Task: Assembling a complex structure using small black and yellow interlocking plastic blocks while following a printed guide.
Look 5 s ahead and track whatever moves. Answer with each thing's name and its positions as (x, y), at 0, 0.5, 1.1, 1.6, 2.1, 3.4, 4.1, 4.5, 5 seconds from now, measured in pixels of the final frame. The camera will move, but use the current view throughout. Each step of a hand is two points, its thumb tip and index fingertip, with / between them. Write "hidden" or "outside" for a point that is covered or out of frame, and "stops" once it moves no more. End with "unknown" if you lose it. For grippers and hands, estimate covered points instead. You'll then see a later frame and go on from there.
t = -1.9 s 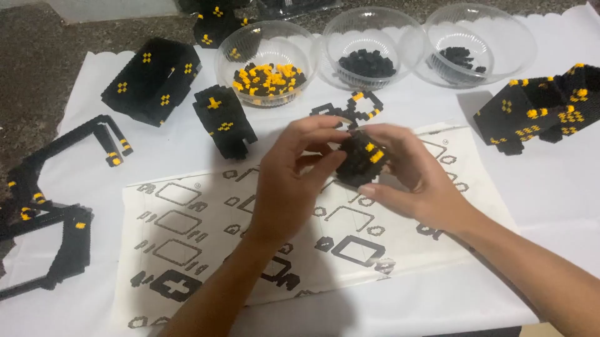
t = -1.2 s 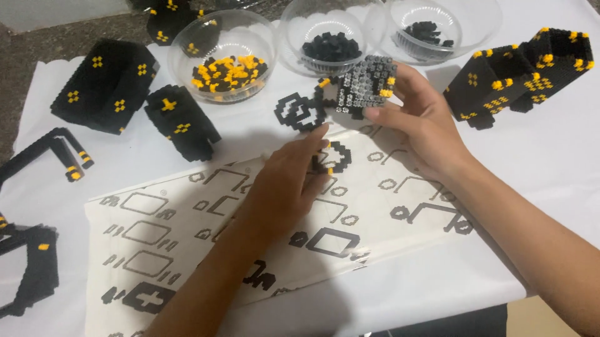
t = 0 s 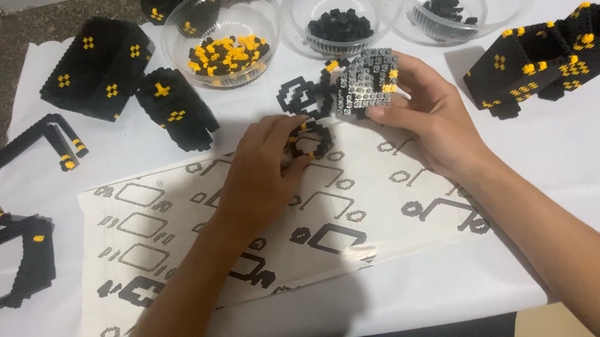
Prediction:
black and yellow block assembly: (367, 84) (359, 93) (346, 107) (342, 123) (340, 130) (336, 130) (337, 139) (342, 139) (354, 142)
left hand: (306, 157)/(303, 115) (326, 164)/(321, 117) (314, 142)/(303, 98) (311, 139)/(301, 104) (311, 142)/(302, 107) (320, 149)/(304, 112) (327, 158)/(301, 119) (329, 162)/(305, 120) (313, 149)/(304, 116)
right hand: (372, 112)/(372, 61) (368, 124)/(365, 74) (364, 135)/(355, 87) (355, 153)/(342, 100) (349, 162)/(342, 107) (347, 161)/(341, 106) (344, 174)/(342, 118) (354, 172)/(352, 118) (383, 125)/(351, 134)

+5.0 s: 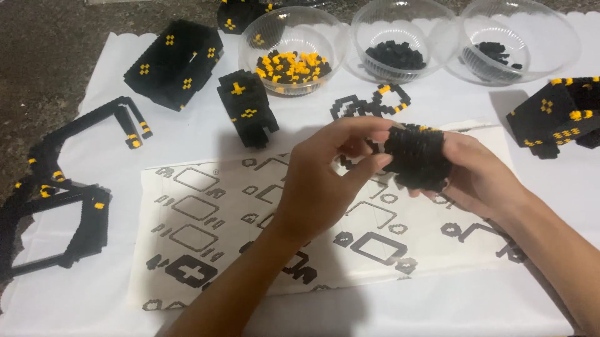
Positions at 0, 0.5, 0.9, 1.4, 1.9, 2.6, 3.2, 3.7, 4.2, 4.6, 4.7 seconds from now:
black and yellow block assembly: (416, 157) (424, 168) (422, 172) (424, 175) (424, 172) (404, 158) stops
small white mallet: hidden hidden hidden hidden hidden (324, 164) (365, 178) (370, 177) (366, 165) (370, 171) (377, 176)
left hand: (383, 158)/(387, 127) (396, 161)/(402, 137) (397, 161)/(403, 138) (400, 169)/(412, 149) (403, 172)/(407, 148) (329, 166)/(317, 153) (351, 200)/(364, 185) (365, 200)/(373, 177) (369, 199)/(361, 160) (378, 203)/(366, 165) (382, 210)/(369, 173)
right hand: (444, 146)/(403, 152) (448, 155)/(415, 164) (444, 154)/(422, 176) (447, 157)/(418, 176) (446, 151)/(396, 151) (414, 182)/(396, 146) (420, 182)/(397, 143) (418, 185)/(403, 149) (415, 182)/(408, 151) stops

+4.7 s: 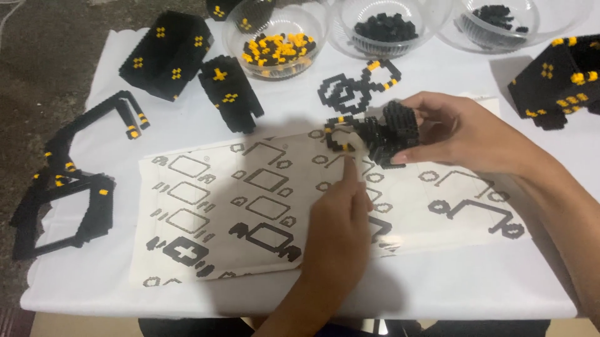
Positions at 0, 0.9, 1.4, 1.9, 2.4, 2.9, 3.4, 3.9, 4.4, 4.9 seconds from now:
black and yellow block assembly: (389, 134) (390, 132) (393, 134) (391, 132) (390, 132) (391, 133) (391, 133) (420, 119) (434, 120) (437, 118)
small white mallet: (354, 154) (355, 154) (354, 154) (358, 153) (349, 149) (361, 158) (346, 148) (306, 144) (289, 153) (263, 193)
left hand: (358, 187)/(349, 151) (359, 189)/(360, 143) (359, 182)/(369, 215) (364, 188)/(352, 149) (351, 180)/(342, 138) (362, 192)/(351, 151) (355, 180)/(341, 132) (305, 172)/(307, 132) (297, 179)/(292, 144) (348, 159)/(378, 143)
right hand: (397, 160)/(389, 129) (398, 160)/(392, 129) (399, 162)/(393, 128) (397, 160)/(392, 129) (396, 160)/(392, 127) (397, 160)/(391, 127) (397, 159)/(394, 129) (427, 151)/(411, 103) (436, 150)/(425, 100) (436, 144)/(430, 93)

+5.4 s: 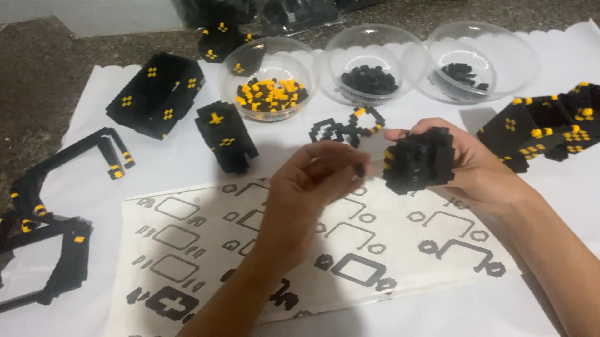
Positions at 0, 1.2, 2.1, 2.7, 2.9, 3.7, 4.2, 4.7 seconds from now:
black and yellow block assembly: (419, 161) (403, 167) (383, 170) (375, 175) (375, 173) (379, 173) (375, 179) (384, 180)
left hand: (356, 175)/(353, 153) (373, 189)/(367, 167) (355, 182)/(346, 158) (349, 181)/(347, 163) (347, 179)/(347, 162) (352, 184)/(352, 157) (353, 194)/(360, 162) (357, 198)/(373, 163)
right hand: (424, 177)/(413, 147) (407, 186)/(399, 148) (383, 190)/(379, 147) (378, 192)/(378, 151) (379, 194)/(376, 150) (378, 193)/(380, 152) (372, 201)/(369, 156) (359, 203)/(377, 159)

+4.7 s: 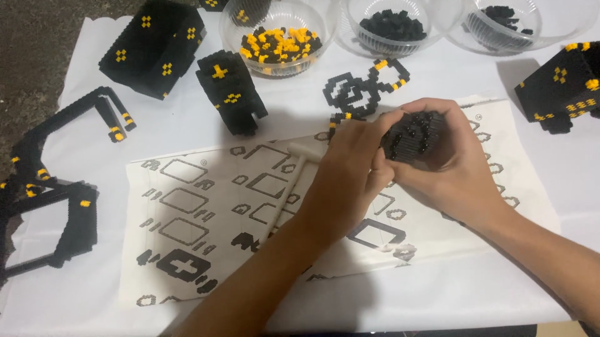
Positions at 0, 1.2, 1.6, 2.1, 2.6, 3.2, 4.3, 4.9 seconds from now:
black and yellow block assembly: (413, 137) (397, 140) (390, 153) (408, 156) (419, 161) stops
thin black and yellow block layer: hidden (376, 108) (380, 120) (394, 119) (409, 134) (406, 139) (419, 143) (415, 138)
left hand: (379, 160)/(401, 118) (387, 139)/(366, 111) (393, 147)/(391, 100) (373, 139)/(394, 97) (391, 150)/(409, 109) (393, 153)/(403, 107) (402, 155)/(420, 122) (399, 168)/(418, 134)
right hand: (382, 164)/(405, 114) (382, 182)/(399, 121) (377, 191)/(378, 138) (392, 208)/(405, 122) (426, 145)/(405, 99) (412, 161)/(401, 101) (425, 168)/(417, 88) (408, 171)/(407, 107)

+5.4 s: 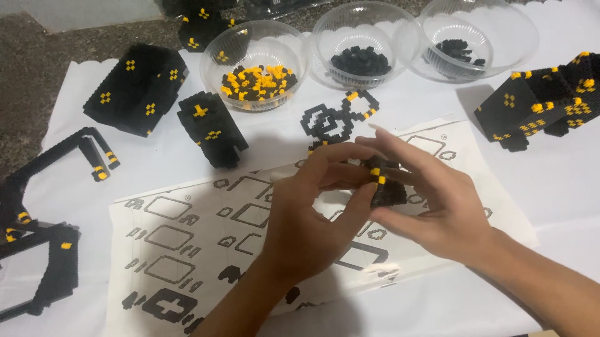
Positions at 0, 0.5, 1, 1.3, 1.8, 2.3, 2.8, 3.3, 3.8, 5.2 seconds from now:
left hand: (368, 191)/(369, 158) (366, 195)/(371, 152) (363, 188)/(360, 152) (362, 187)/(354, 152) (362, 191)/(359, 155) (368, 199)/(354, 170) (365, 192)/(361, 172) (362, 192)/(353, 175) (363, 195)/(353, 174) (382, 204)/(374, 195)
right hand: (373, 214)/(383, 134) (369, 201)/(383, 137) (370, 206)/(391, 141) (368, 207)/(382, 139) (369, 202)/(388, 136) (376, 215)/(403, 143) (369, 210)/(396, 149) (368, 212)/(392, 146) (367, 212)/(392, 148) (398, 192)/(379, 146)

